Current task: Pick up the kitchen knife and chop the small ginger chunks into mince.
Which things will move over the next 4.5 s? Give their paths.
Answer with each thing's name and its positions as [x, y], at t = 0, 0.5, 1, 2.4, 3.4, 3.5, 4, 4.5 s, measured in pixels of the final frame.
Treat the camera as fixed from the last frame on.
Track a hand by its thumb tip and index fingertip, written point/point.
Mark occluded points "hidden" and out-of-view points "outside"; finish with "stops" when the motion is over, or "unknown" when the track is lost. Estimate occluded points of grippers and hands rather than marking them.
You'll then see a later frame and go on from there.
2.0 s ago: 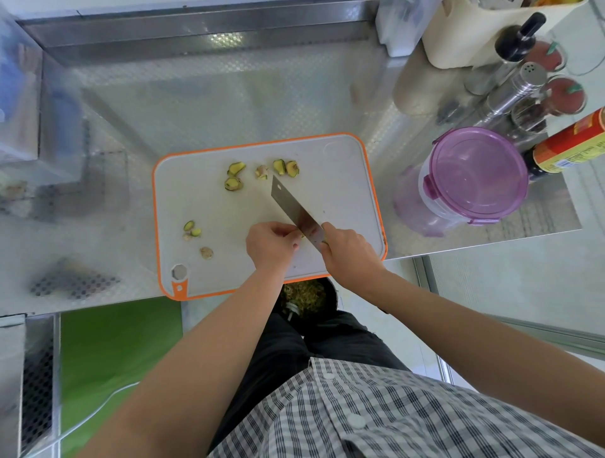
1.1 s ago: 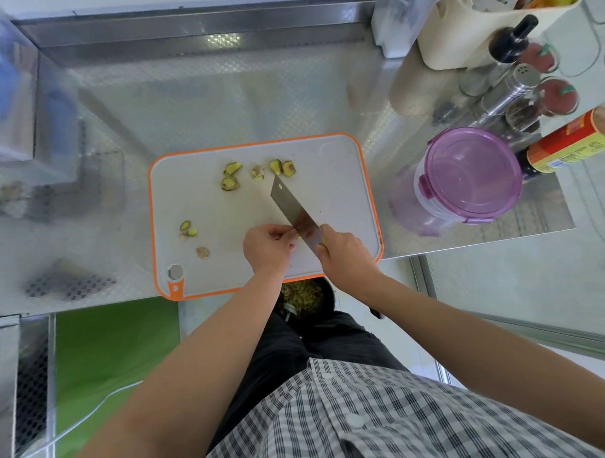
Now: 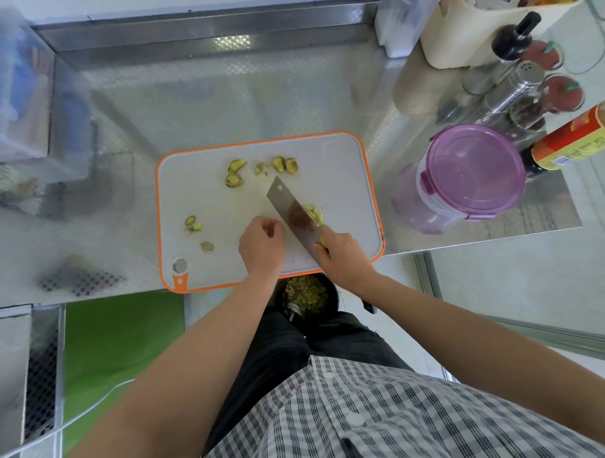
kitchen knife with black handle: [300, 223] [347, 207] [333, 186] [313, 209] [299, 213] stops
chopped ginger bits: [314, 215] hidden hidden [340, 201] stops
small ginger chunk: [291, 165] [291, 165] [292, 165] [294, 217] [292, 220] stops
left hand: [274, 224]/[275, 226] [286, 220]/[289, 219] [289, 175]/[287, 158] [293, 212]/[282, 217] [289, 225]/[291, 228] [289, 225]/[291, 230] [289, 227]/[289, 232] [285, 227]/[289, 230]
right hand: [319, 243]/[322, 241] [354, 228]/[358, 232] [345, 207]/[348, 207] [330, 229]/[334, 230] [328, 233]/[324, 230] [326, 233]/[320, 229] [323, 233]/[319, 230] [320, 232]/[319, 228]

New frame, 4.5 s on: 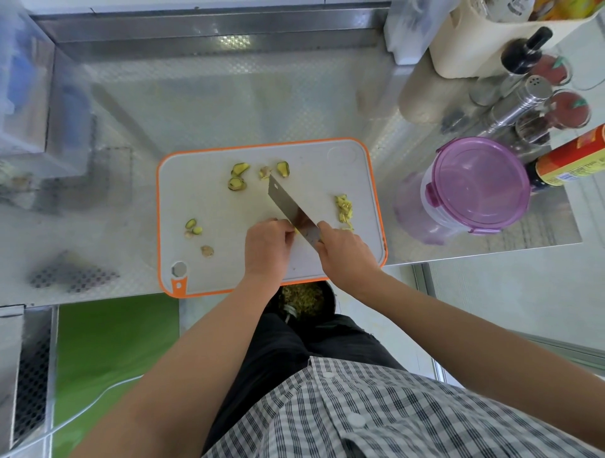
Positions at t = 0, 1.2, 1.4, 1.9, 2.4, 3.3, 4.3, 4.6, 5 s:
kitchen knife with black handle: [301, 220] [291, 218] [294, 208] [288, 217] [294, 220] [297, 208] [339, 189] [333, 188] [323, 195]
small ginger chunk: [293, 229] [292, 229] [292, 227] [288, 229] [302, 218] hidden hidden hidden hidden
small ginger chunk: [283, 168] [283, 168] [283, 168] [283, 168] [283, 168] [283, 168] [287, 168] [287, 167] [304, 204]
left hand: [287, 233]/[291, 237] [293, 228]/[291, 230] [290, 227]/[290, 230] [288, 230]/[291, 230] [285, 231]/[289, 230] [274, 225]/[281, 230] [279, 168]/[280, 153] [277, 170]/[283, 162] [311, 200]/[303, 200]
right hand: [323, 241]/[323, 237] [316, 240]/[316, 238] [312, 232]/[316, 233] [311, 242]/[311, 237] [316, 242]/[316, 240] [311, 232]/[316, 232] [346, 211]/[347, 209] [345, 208]/[348, 188] [337, 217]/[341, 220]

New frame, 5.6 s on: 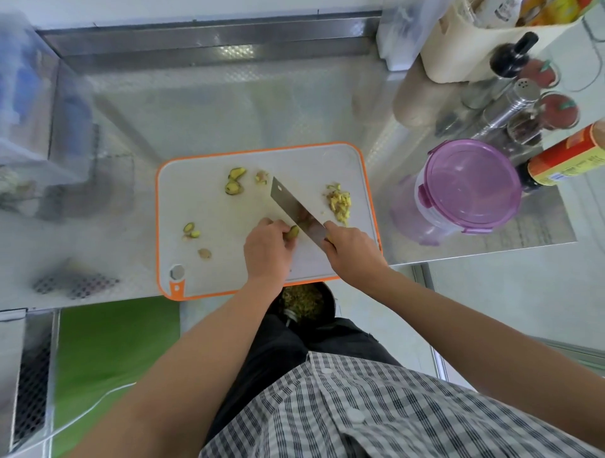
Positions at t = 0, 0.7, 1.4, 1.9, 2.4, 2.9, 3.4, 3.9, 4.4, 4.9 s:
kitchen knife with black handle: [304, 220] [303, 222] [299, 217] [297, 218] [294, 222] [293, 227] [295, 230] [293, 227] [289, 226] [293, 229]
left hand: [294, 233]/[288, 230] [293, 245]/[288, 235] [286, 244]/[287, 247] [287, 244]/[288, 247] [287, 246]/[288, 249] [285, 246]/[287, 245] [284, 247]/[289, 244] [282, 248]/[287, 248] [283, 247]/[287, 249] [284, 234]/[282, 240]
right hand: [326, 239]/[332, 240] [327, 241]/[328, 240] [324, 237]/[326, 238] [320, 240]/[323, 242] [320, 244]/[321, 244] [324, 248]/[321, 246] [321, 248]/[322, 247] [316, 248]/[319, 246] stops

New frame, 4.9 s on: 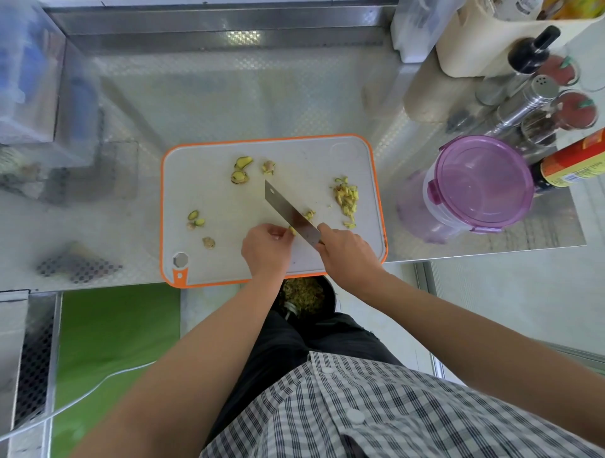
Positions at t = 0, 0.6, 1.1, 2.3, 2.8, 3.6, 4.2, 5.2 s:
kitchen knife with black handle: [299, 221] [292, 222] [295, 231] [323, 185] [320, 183] [316, 181] [314, 206] [300, 214]
small ginger chunk: [292, 230] [306, 221] [310, 220] hidden hidden hidden hidden hidden
small pale ginger chunk: [268, 167] [268, 167] [268, 167] [271, 166] [271, 167] [279, 172] [286, 223] [285, 224]
left hand: [289, 226]/[287, 231] [293, 223]/[291, 229] [260, 220]/[263, 227] [260, 170]/[265, 162] [266, 167]/[264, 156] [286, 183]/[279, 173] [296, 233]/[279, 216] [284, 228]/[282, 224]
right hand: [320, 241]/[324, 240] [320, 247]/[317, 244] [313, 252]/[320, 254] [335, 206]/[341, 212] [331, 205]/[336, 212] [328, 202]/[334, 208] [330, 226]/[337, 231] [321, 235]/[324, 235]

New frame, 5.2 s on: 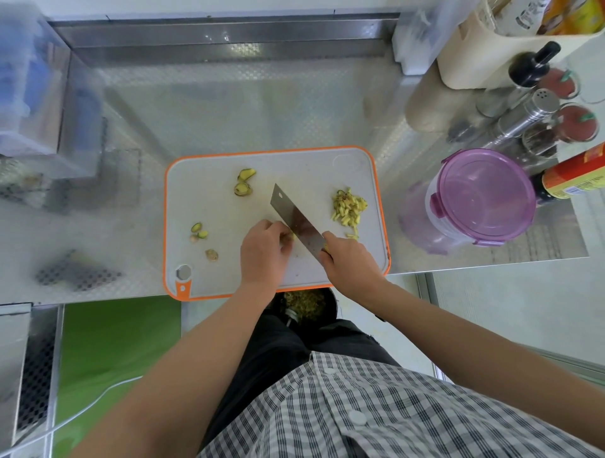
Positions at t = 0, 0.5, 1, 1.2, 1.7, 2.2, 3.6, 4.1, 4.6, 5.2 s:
kitchen knife with black handle: [303, 228] [306, 227] [304, 227] [305, 225] [301, 227] [295, 222] [290, 225] [292, 221] [293, 230] [288, 220]
right hand: [324, 248]/[327, 248] [325, 248]/[332, 252] [324, 248]/[326, 247] [325, 247]/[331, 249] [326, 250]/[326, 250] [318, 246]/[317, 243] [314, 248]/[314, 246] [310, 244]/[314, 245] [314, 252]/[317, 251] [305, 243]/[308, 239]

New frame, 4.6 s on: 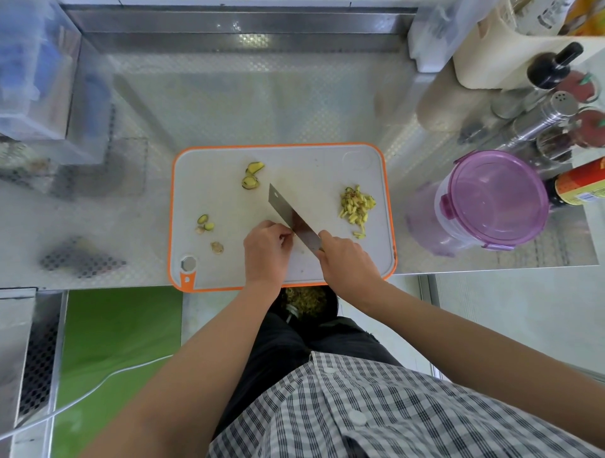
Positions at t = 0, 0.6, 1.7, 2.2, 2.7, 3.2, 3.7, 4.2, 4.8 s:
kitchen knife with black handle: [300, 226] [295, 215] [305, 206] [330, 208] [329, 205] [322, 181] [314, 185] [317, 204] [310, 227]
small round ginger chunk: [251, 182] [251, 182] [251, 182] [251, 182] [251, 182] [252, 180] [251, 188] [303, 230] [298, 233]
left hand: [285, 238]/[290, 235] [284, 234]/[288, 233] [284, 233]/[285, 231] [280, 234]/[279, 228] [282, 223]/[284, 217] [249, 178]/[244, 175] [257, 189]/[249, 182] [311, 232]/[296, 230] [297, 237]/[291, 232]
right hand: [321, 249]/[323, 248] [312, 239]/[315, 235] [315, 232]/[322, 233] [339, 232]/[344, 236] [341, 229]/[344, 228] [331, 204]/[335, 210] [326, 208]/[333, 215] [333, 227]/[339, 230] [331, 250]/[334, 254]

